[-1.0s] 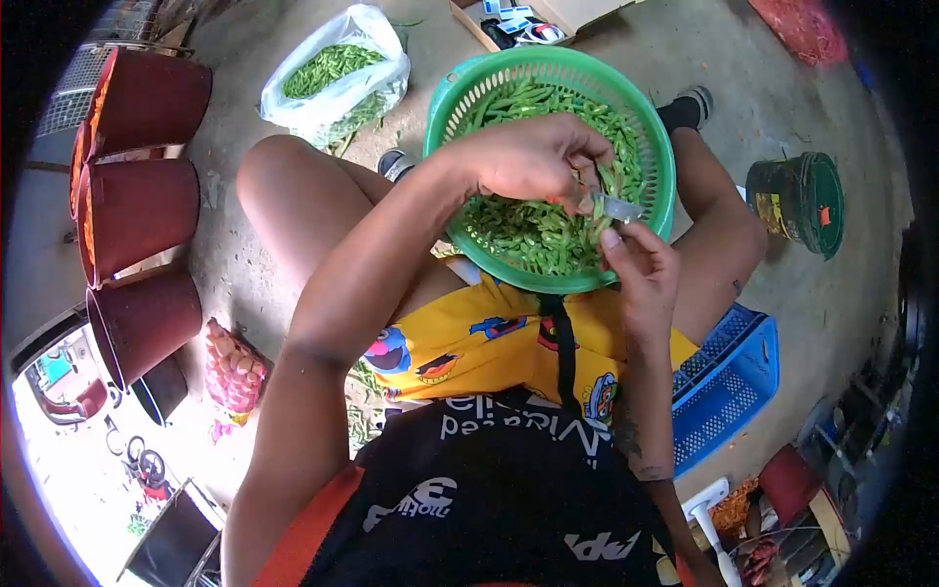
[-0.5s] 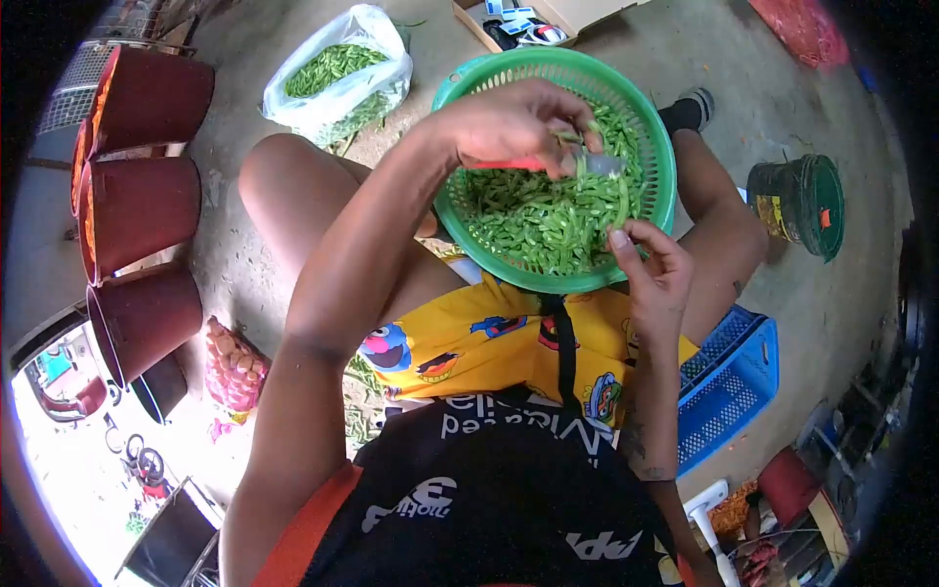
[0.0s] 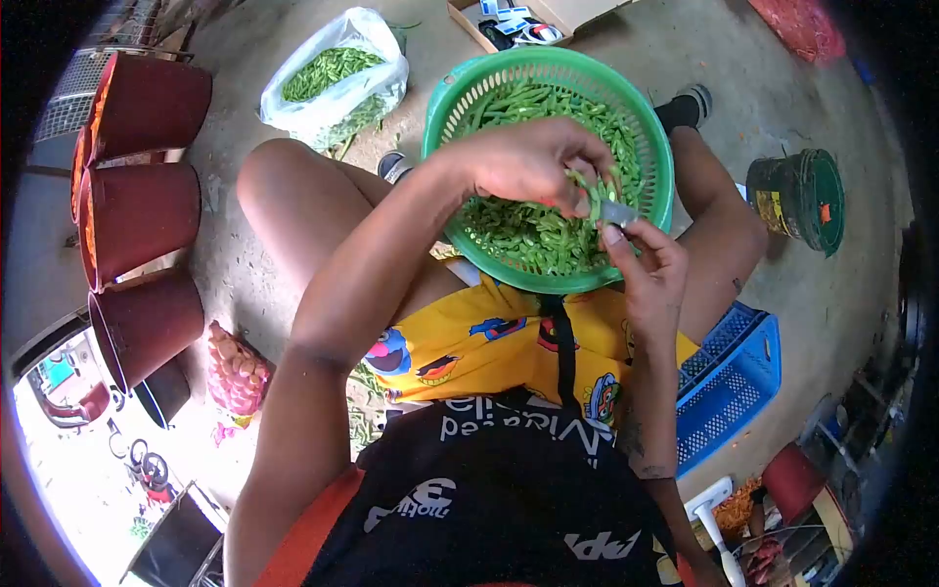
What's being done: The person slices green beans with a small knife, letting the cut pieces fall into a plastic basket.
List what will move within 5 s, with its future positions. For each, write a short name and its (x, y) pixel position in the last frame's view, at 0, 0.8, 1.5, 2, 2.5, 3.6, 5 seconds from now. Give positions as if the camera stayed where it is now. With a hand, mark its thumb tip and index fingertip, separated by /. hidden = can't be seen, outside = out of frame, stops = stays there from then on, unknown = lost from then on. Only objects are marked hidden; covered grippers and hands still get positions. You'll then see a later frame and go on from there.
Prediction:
small knife with red handle: (603, 210) (591, 171) (520, 86) (501, 64) (447, 17) (579, 122) (600, 178)
green bean: (599, 205) (614, 237) hidden hidden hidden hidden hidden
green bean: hidden hidden hidden hidden hidden (621, 165) (626, 201)
left hand: (584, 212)/(606, 191) (574, 177)/(596, 154) (510, 115)/(513, 92) (509, 80)/(493, 81) (470, 27)/(475, 43) (572, 129)/(581, 110) (586, 181)/(609, 167)
right hand: (607, 233)/(604, 222) (618, 231)/(616, 219) (553, 215)/(531, 183) (551, 173)/(536, 144) (498, 211)/(503, 180) (630, 205)/(633, 188) (634, 245)/(639, 227)

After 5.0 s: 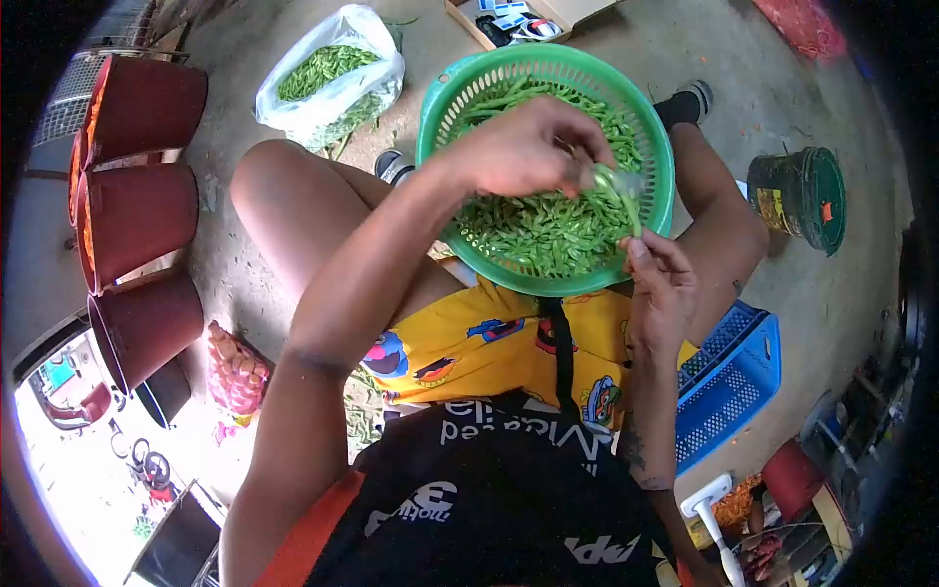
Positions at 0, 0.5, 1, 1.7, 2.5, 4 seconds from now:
small knife with red handle: (599, 179) (583, 167) (586, 177) (598, 199) (582, 176) (489, 93)
green bean: (625, 203) (623, 198) (619, 205) (606, 198) (613, 217) hidden
left hand: (584, 183)/(608, 168) (569, 174)/(592, 159) (577, 182)/(605, 172) (581, 203)/(607, 186) (562, 175)/(588, 163) (473, 90)/(490, 63)
right hand: (633, 247)/(639, 229) (628, 242)/(635, 224) (620, 233)/(627, 213) (605, 240)/(603, 225) (613, 237)/(612, 223) (585, 122)/(577, 105)

